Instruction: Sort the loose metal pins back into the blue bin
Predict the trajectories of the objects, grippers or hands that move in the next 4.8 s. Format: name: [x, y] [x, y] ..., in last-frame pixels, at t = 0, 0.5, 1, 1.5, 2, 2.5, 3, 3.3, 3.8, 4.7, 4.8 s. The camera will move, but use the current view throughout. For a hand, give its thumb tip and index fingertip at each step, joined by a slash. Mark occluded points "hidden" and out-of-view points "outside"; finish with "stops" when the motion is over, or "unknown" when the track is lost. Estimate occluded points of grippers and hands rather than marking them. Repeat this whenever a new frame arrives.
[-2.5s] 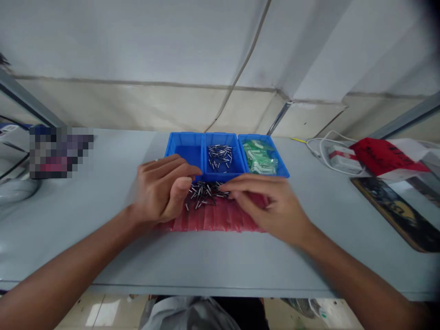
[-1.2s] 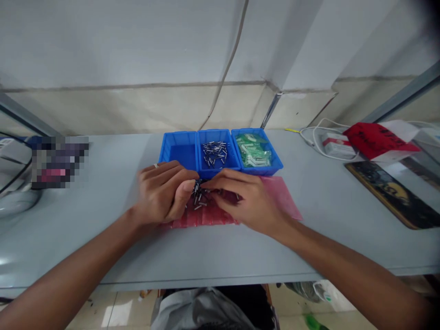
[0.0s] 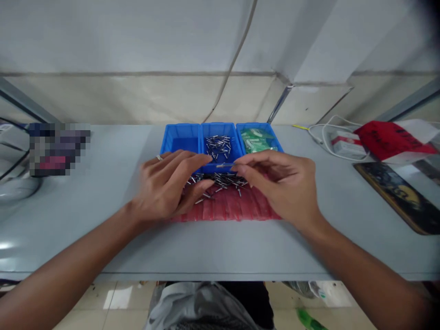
small metal pin: hidden hidden [209, 190] [225, 178] [221, 178] [236, 169] hidden hidden hidden hidden hidden
left hand: [209, 180]/[209, 163] [199, 169]/[203, 167] [196, 170]/[199, 168] [212, 190]/[221, 184] [206, 177]/[205, 177] [203, 185]/[205, 172] [199, 173]/[205, 165] [201, 176]/[208, 169] [207, 178]/[210, 176] [207, 176]/[209, 173] [207, 176]/[209, 177]
right hand: [240, 166]/[237, 162] [211, 205]/[200, 205] [222, 190]/[210, 188] [228, 186]/[226, 168] [230, 184]/[229, 184] [246, 168]/[243, 162] [231, 195]/[213, 189] [228, 187]/[213, 186] [232, 178]/[227, 174] [238, 175]/[234, 169] [238, 176]/[237, 168]

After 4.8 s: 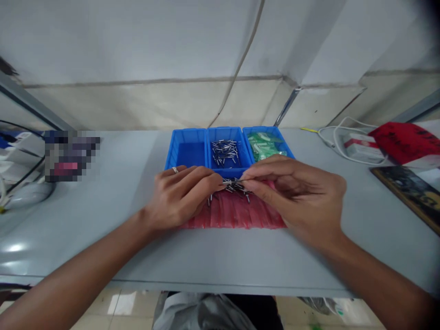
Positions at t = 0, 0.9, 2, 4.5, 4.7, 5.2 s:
left hand: [216, 182]/[218, 183] [207, 177]/[197, 192] [215, 190]/[220, 189] [162, 133]/[200, 140] [166, 131]/[194, 144] [193, 150]/[207, 151]

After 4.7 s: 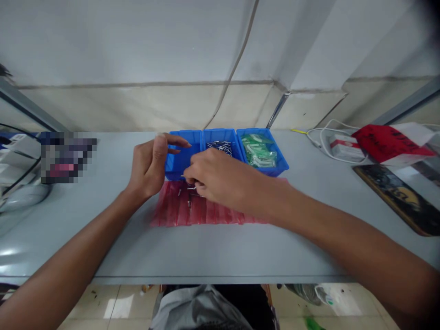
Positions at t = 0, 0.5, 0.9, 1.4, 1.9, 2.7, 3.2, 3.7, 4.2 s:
left hand: [163, 134]/[190, 145] [189, 151]/[202, 152] [186, 148]/[205, 158] [184, 148]/[207, 159] [184, 149]/[207, 159] [153, 129]/[188, 141] [206, 173]/[212, 160] [205, 175]/[210, 166] [216, 191]/[218, 178]
right hand: [200, 180]/[200, 191] [210, 186]/[211, 194] [190, 200]/[186, 201] [180, 195]/[177, 196] [178, 196]/[174, 199] [199, 190]/[197, 198] [228, 198]/[217, 197] [231, 195]/[219, 196] [230, 180]/[229, 177]

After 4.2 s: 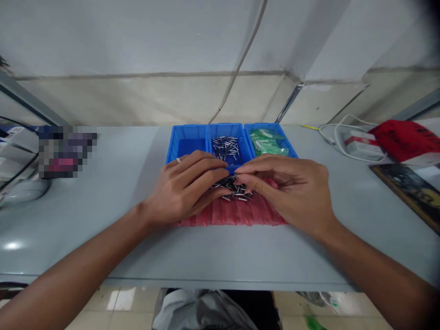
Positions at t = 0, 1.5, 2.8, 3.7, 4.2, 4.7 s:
small metal pin: hidden hidden hidden [228, 192] [237, 177] [248, 156]
left hand: [223, 190]/[227, 176] [209, 172]/[216, 165] [222, 188]/[219, 184] [214, 171]/[221, 167] [222, 183]/[219, 182] [213, 176]/[219, 164]
right hand: [240, 178]/[239, 175] [236, 191]/[222, 188] [242, 184]/[241, 180] [237, 188]/[227, 193] [242, 178]/[244, 172] [259, 160]/[255, 152]

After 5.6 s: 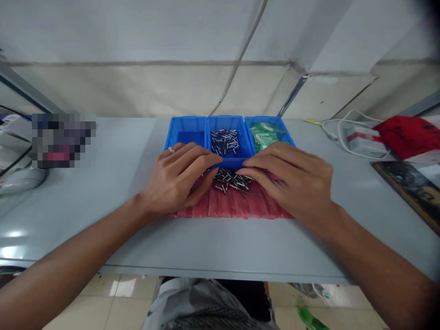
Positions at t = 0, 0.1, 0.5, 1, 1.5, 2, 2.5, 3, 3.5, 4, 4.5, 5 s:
left hand: [213, 172]/[220, 163] [221, 179]/[224, 167] [214, 174]/[222, 177] [221, 176]/[224, 169] [206, 161]/[185, 190] [210, 165]/[217, 154] [209, 164]/[218, 155] [208, 161]/[216, 154] [207, 164]/[215, 158] [204, 160]/[211, 155] [205, 165]/[213, 159] [210, 171]/[222, 163]
right hand: [243, 171]/[240, 171] [248, 168]/[248, 171] [242, 169]/[244, 170] [248, 168]/[247, 162] [265, 152]/[259, 128] [252, 161]/[244, 161] [234, 185]/[222, 184] [235, 186]/[224, 185] [234, 186]/[220, 188] [230, 192]/[218, 195] [228, 192]/[219, 193] [238, 174]/[219, 174]

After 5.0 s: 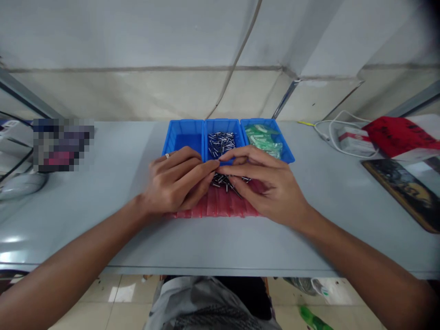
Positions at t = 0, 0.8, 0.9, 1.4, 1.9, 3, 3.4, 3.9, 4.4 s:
small metal pin: [218, 170] [225, 168] [222, 168] [229, 176] hidden hidden hidden hidden hidden
left hand: [207, 173]/[219, 165] [205, 169]/[211, 170] [204, 168]/[211, 171] [215, 179]/[213, 174] [196, 165]/[199, 170] [203, 169]/[205, 172] [217, 180]/[218, 176] [218, 178]/[212, 179] [206, 167]/[210, 163]
right hand: [234, 175]/[216, 175] [245, 171]/[245, 163] [246, 172]/[246, 166] [250, 177]/[247, 172] [279, 145]/[271, 123] [244, 179]/[233, 182] [238, 177]/[235, 174] [243, 176]/[243, 173] [254, 160]/[244, 147]

